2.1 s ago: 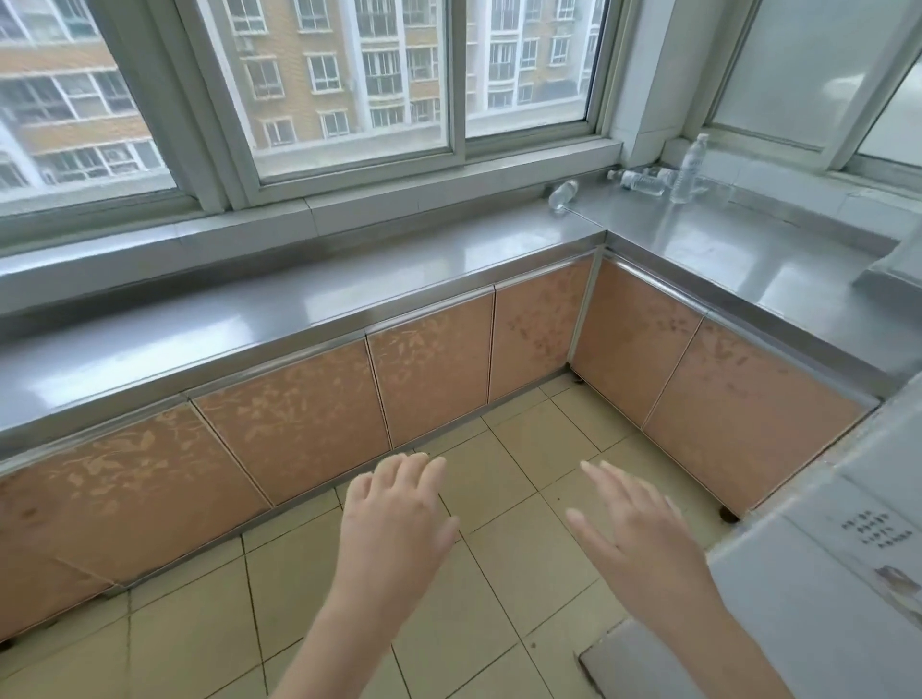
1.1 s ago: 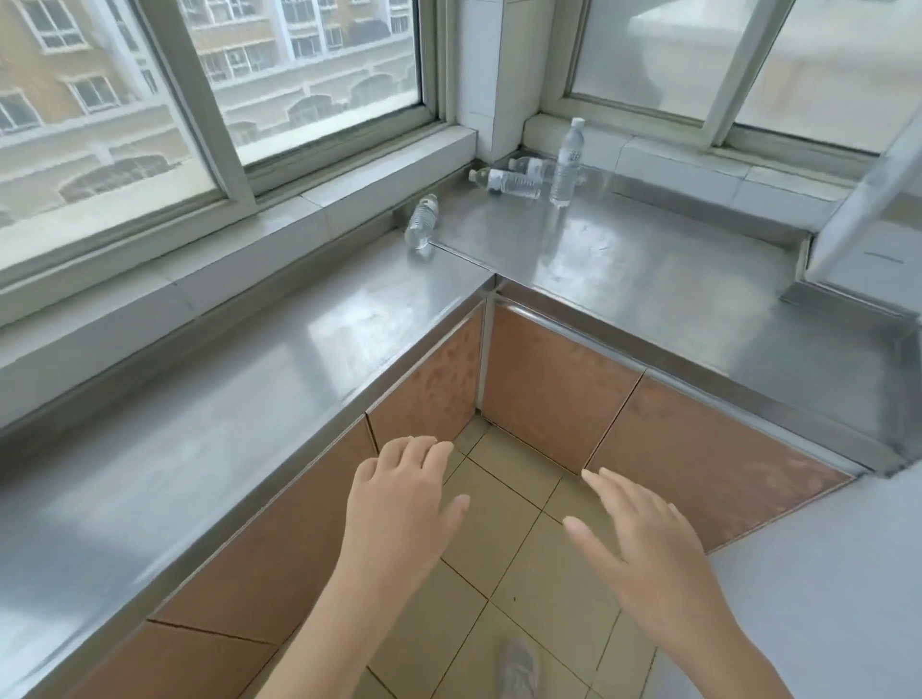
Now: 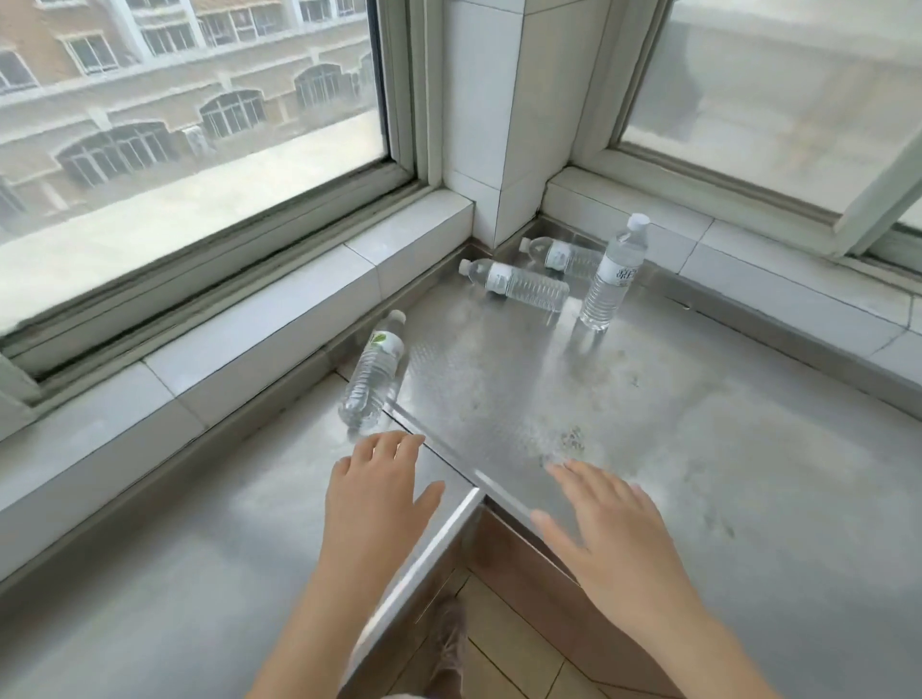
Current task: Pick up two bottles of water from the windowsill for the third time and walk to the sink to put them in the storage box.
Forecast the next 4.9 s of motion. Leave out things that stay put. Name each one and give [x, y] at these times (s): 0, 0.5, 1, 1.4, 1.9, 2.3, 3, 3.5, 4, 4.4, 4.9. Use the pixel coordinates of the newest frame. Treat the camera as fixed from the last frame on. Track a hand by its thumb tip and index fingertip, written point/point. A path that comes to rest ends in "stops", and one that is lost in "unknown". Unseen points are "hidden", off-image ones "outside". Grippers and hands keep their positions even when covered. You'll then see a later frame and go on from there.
clear water bottle with white cap: [373, 369] [377, 359] [433, 367] [480, 343] [529, 294] [519, 300] [426, 307] [341, 552] hidden hidden hidden
clear water bottle with white cap: [614, 274] [614, 274] [614, 274] [614, 274] [617, 276] [610, 279] [556, 272] [481, 434] outside hidden hidden
left hand: [440, 483]/[419, 438] [395, 384]/[371, 355] [449, 374]/[421, 337] [502, 351]/[472, 307] [554, 303]/[516, 261] [542, 310]/[506, 266] [461, 323]/[402, 259] [406, 552]/[268, 501] unknown
right hand: [544, 507]/[545, 452] [477, 386]/[486, 360] [505, 359]/[509, 347] [593, 342]/[603, 321] [601, 309]/[619, 272] [589, 310]/[605, 275] [532, 315]/[545, 267] [482, 523]/[473, 374] outside unknown

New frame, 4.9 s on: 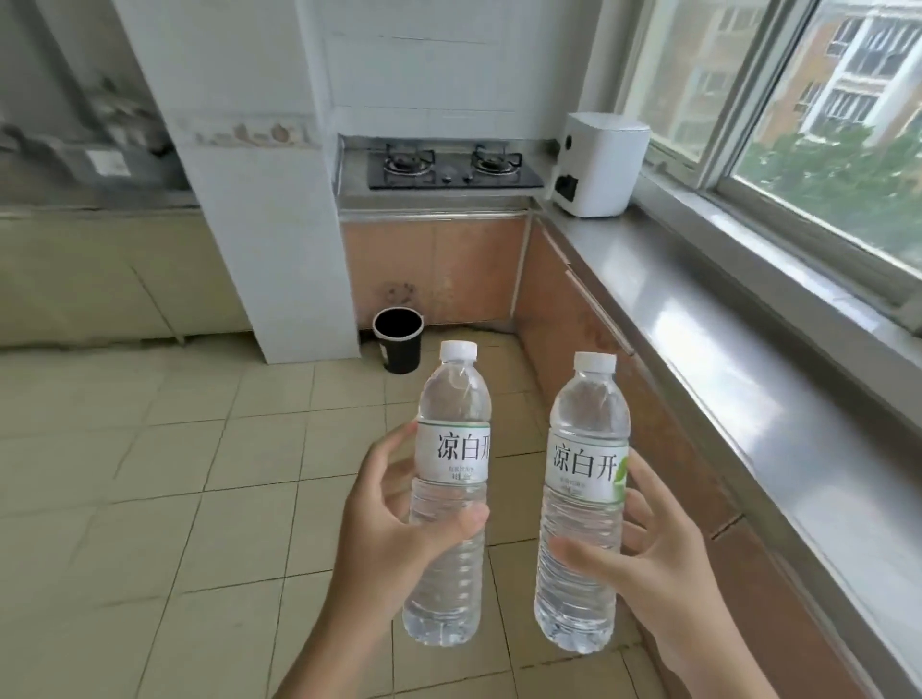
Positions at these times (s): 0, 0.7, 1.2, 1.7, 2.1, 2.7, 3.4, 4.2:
clear water bottle with white cap: [449, 494] [260, 306] [132, 258] outside outside outside outside [93, 82]
clear water bottle with white cap: [583, 502] [337, 279] [210, 237] [85, 189] [21, 165] outside [41, 105] [120, 90]
left hand: [491, 527]/[432, 424] [292, 312]/[225, 274] [163, 259]/[96, 236] [26, 205]/outside outside outside [4, 101]/outside [99, 87]/[89, 75]
right hand: [555, 565]/[596, 442] [337, 322]/[329, 251] [217, 275]/[209, 217] [89, 221]/[91, 172] [38, 200]/[20, 151] [1, 162]/[6, 130] [38, 125]/[55, 99] [114, 108]/[130, 88]

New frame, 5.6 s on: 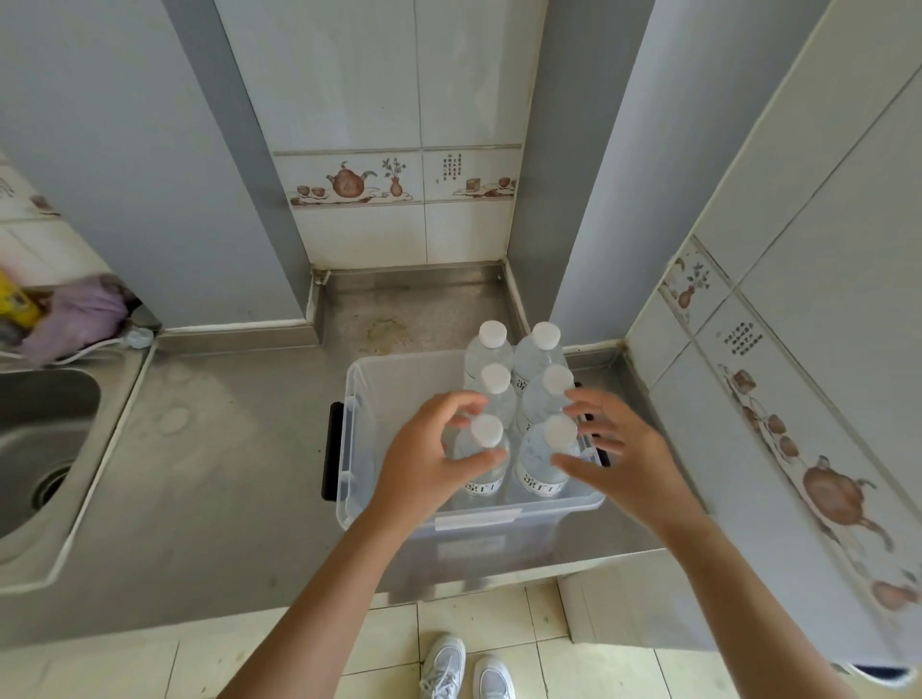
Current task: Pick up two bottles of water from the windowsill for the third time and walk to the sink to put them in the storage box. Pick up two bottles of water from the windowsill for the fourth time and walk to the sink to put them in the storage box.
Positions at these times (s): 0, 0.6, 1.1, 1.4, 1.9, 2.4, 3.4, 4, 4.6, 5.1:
clear water bottle with white cap: [480, 464] [500, 467] [510, 464] [512, 465] [515, 468] [505, 454] [508, 455] [508, 455] hidden hidden
clear water bottle with white cap: [546, 461] [555, 458] [565, 458] [566, 458] [567, 459] [564, 454] [566, 458] [566, 458] hidden hidden
left hand: [506, 459]/[489, 405] [524, 449]/[518, 414] [532, 455]/[531, 413] [532, 455]/[534, 411] [532, 453]/[511, 393] [525, 495]/[482, 395] [524, 488]/[513, 413] outside/[691, 676] outside unknown
right hand: [550, 467]/[564, 401] [557, 451]/[555, 413] [567, 453]/[570, 402] [566, 449]/[568, 396] [565, 456]/[569, 389] [549, 473]/[561, 371] [584, 490]/[599, 426] outside unknown

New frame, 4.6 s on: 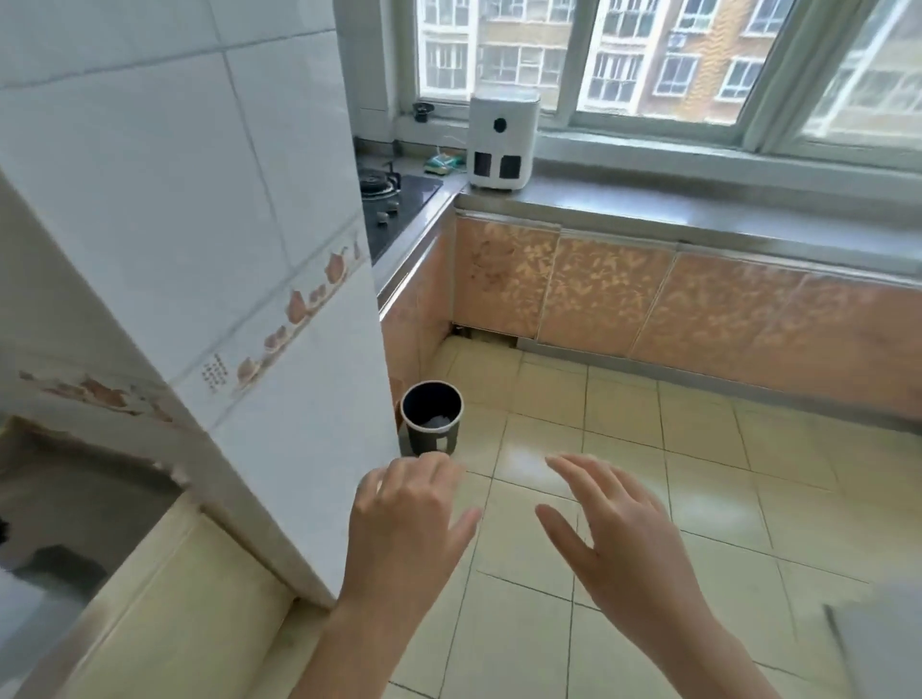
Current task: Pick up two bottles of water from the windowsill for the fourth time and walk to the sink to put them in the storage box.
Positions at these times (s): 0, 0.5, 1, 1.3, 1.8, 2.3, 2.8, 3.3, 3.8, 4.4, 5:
left hand: [473, 532]/[453, 490] [573, 389]/[569, 357] [655, 326]/[660, 298] [746, 307]/[754, 282] [859, 279]/[868, 257] outside outside outside outside outside outside
right hand: [543, 508]/[548, 466] [660, 388]/[668, 377] [743, 324]/[758, 322] [839, 299]/[850, 299] outside outside outside outside outside outside outside

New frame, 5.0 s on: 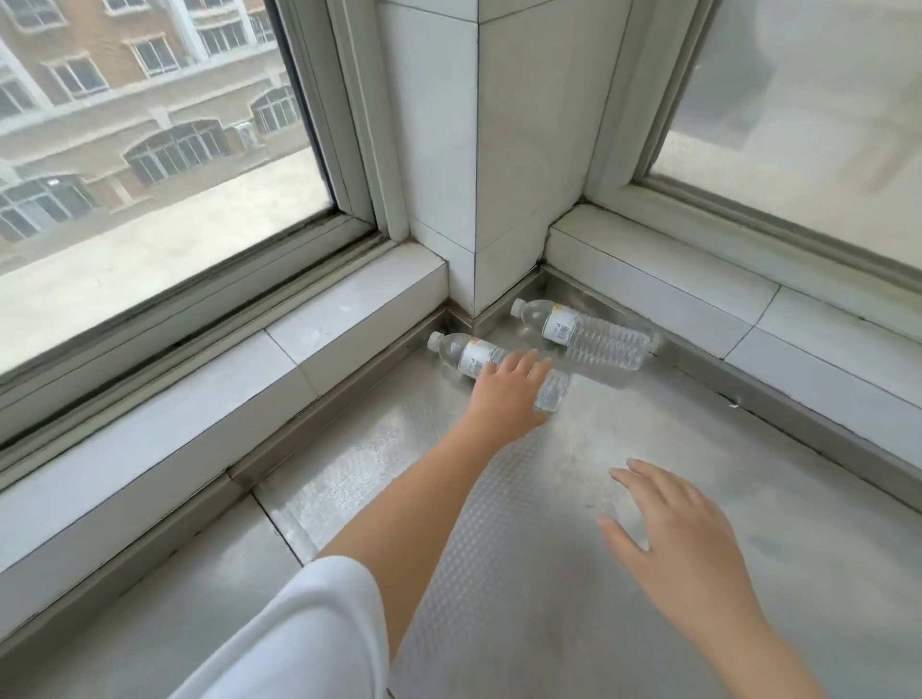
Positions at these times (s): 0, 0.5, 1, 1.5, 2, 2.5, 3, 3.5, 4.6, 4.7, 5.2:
clear water bottle with white cap: [497, 368] [465, 426] [471, 442] [470, 437] [507, 453] [466, 435] [459, 437] [471, 458] outside outside hidden
clear water bottle with white cap: [583, 334] [583, 334] [583, 334] [583, 334] [579, 331] [551, 385] [524, 411] [554, 451] outside outside hidden
left hand: [549, 411]/[546, 354] [507, 396]/[491, 376] [492, 449]/[465, 374] [484, 439]/[474, 402] [524, 459]/[483, 404] [485, 435]/[444, 387] [481, 432]/[442, 389] [494, 468]/[467, 411] unknown
right hand: [605, 522]/[615, 486] [581, 453]/[591, 421] [544, 463]/[553, 431] [540, 451]/[547, 422] [585, 371]/[593, 321] [542, 397]/[559, 348] [526, 430]/[536, 368] [532, 472]/[558, 408] outside unknown

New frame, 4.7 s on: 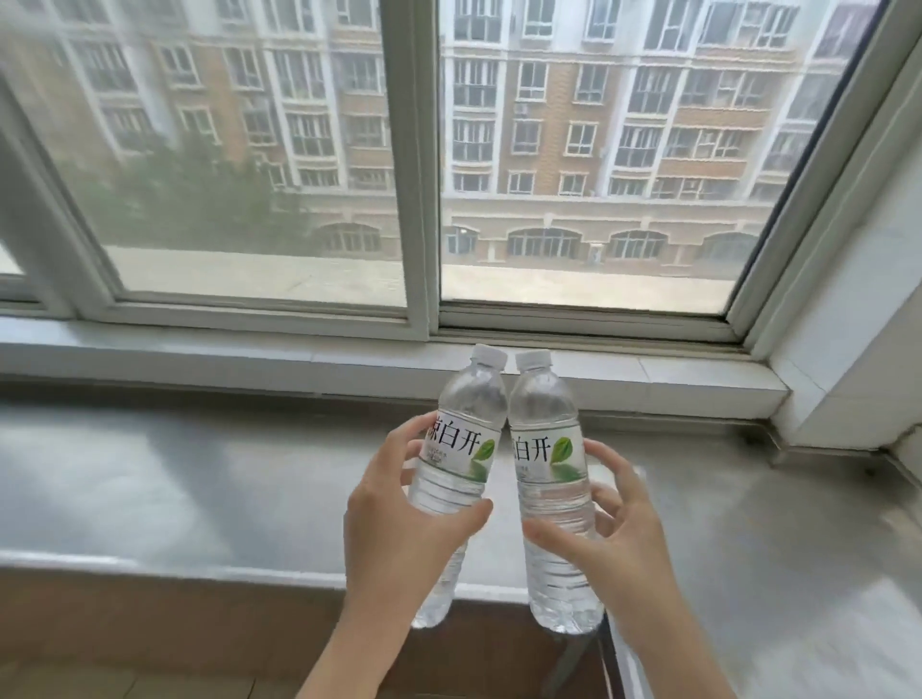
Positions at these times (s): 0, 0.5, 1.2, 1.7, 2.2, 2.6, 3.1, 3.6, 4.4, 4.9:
clear water bottle with white cap: [454, 480] outside hidden hidden hidden hidden hidden hidden hidden hidden
clear water bottle with white cap: [553, 491] outside hidden hidden hidden hidden hidden hidden hidden hidden
left hand: [497, 514]/[443, 419] outside unknown
right hand: [525, 539]/[573, 447] outside unknown

